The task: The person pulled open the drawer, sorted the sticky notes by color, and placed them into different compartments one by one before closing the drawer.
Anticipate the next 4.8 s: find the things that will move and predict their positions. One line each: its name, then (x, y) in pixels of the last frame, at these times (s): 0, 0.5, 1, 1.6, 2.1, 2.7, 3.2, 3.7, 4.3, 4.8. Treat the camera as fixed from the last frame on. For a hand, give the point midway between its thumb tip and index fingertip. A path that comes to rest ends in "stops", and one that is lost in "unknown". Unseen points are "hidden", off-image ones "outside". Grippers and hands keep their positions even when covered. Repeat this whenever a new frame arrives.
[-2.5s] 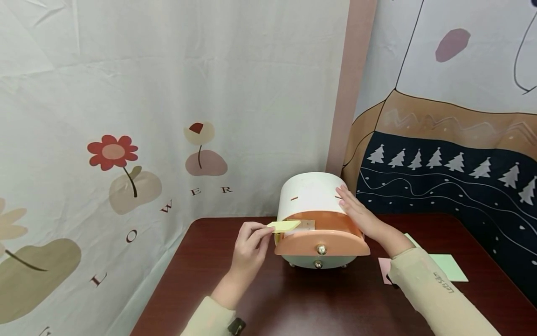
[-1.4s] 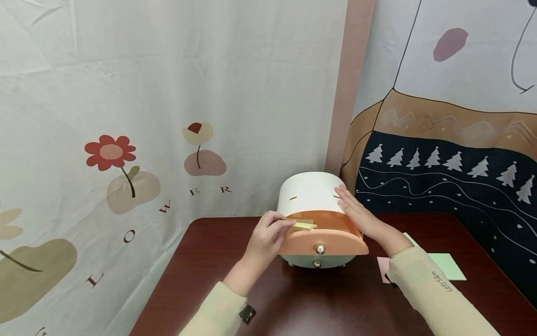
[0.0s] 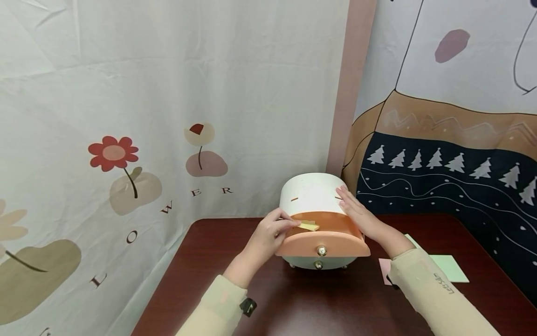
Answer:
orange drawer with gold knob: (322, 243) (322, 243) (322, 243) (322, 243) (322, 243) (322, 243) (323, 244) (322, 242) (322, 236) (321, 231)
left hand: (287, 227) (287, 227) (287, 225) (282, 227) (291, 247) (316, 265) (317, 259) (317, 255) (318, 247) (318, 243)

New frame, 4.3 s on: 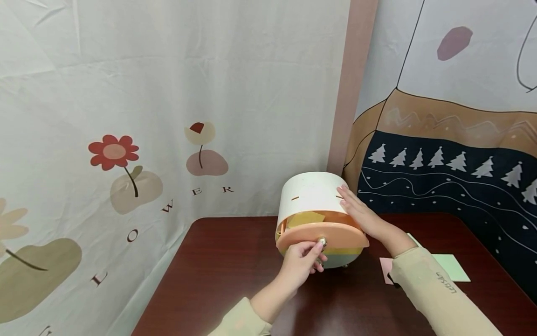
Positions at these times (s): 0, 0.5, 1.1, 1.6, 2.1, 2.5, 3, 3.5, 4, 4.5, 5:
orange drawer with gold knob: (322, 235) (322, 230) (321, 227) stops
left hand: (318, 247) (318, 242) (318, 236) (317, 234) (316, 232) (321, 242) (315, 240) (285, 201) (288, 196) stops

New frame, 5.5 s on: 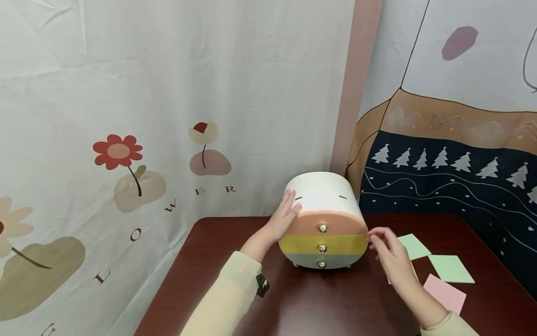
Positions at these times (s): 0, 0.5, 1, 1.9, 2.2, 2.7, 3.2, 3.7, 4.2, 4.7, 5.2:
yellow drawer with gold knob: (323, 245) (323, 245) (323, 245) (324, 246) (324, 248) (325, 251) (325, 254) (326, 258) (326, 260) (328, 263) (328, 264)
right hand: (363, 234) (324, 263) (312, 253) (312, 251) (313, 253) (313, 257) (313, 262) (314, 267) (316, 272) (317, 278) (318, 281)

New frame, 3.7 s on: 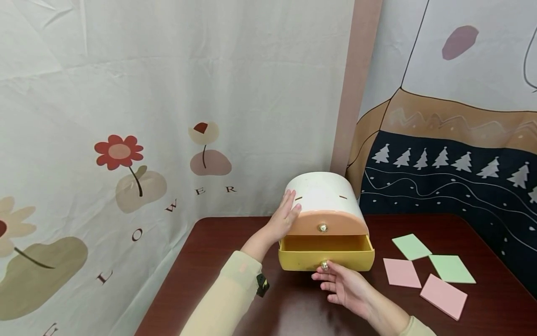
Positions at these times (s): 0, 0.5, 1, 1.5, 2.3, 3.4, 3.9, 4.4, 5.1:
right hand: (314, 267) (316, 272) (317, 278) (318, 281) (316, 284) (370, 291) (379, 273) (383, 274) (386, 270)

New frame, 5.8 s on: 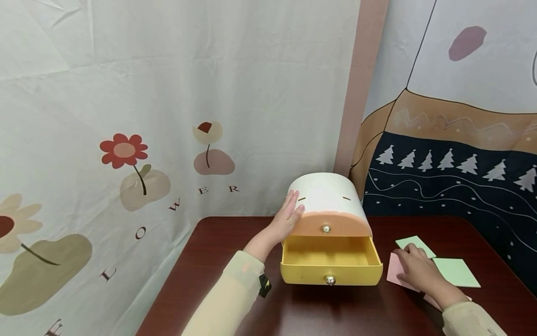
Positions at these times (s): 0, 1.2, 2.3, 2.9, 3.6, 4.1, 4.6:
pink sticky note pad: (401, 272) (402, 271) (400, 248) (402, 243) (387, 248) (377, 251) (366, 255)
right hand: (389, 267) (394, 266) (396, 254) (399, 250) (387, 258) (376, 262) (366, 265)

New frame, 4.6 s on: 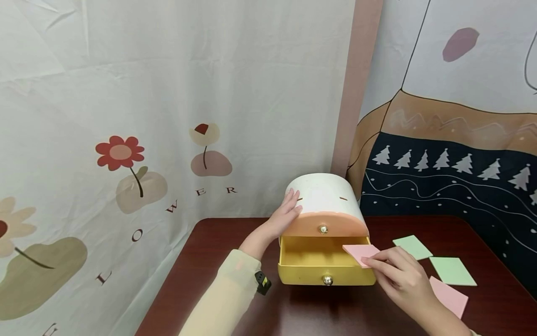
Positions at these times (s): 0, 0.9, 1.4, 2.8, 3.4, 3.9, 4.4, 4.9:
pink sticky note pad: (362, 255) (344, 250) (339, 247) (341, 252) (341, 256) (344, 258) stops
right hand: (363, 265) (338, 258) (336, 250) (334, 253) (333, 252) (337, 245) (353, 246) (387, 239)

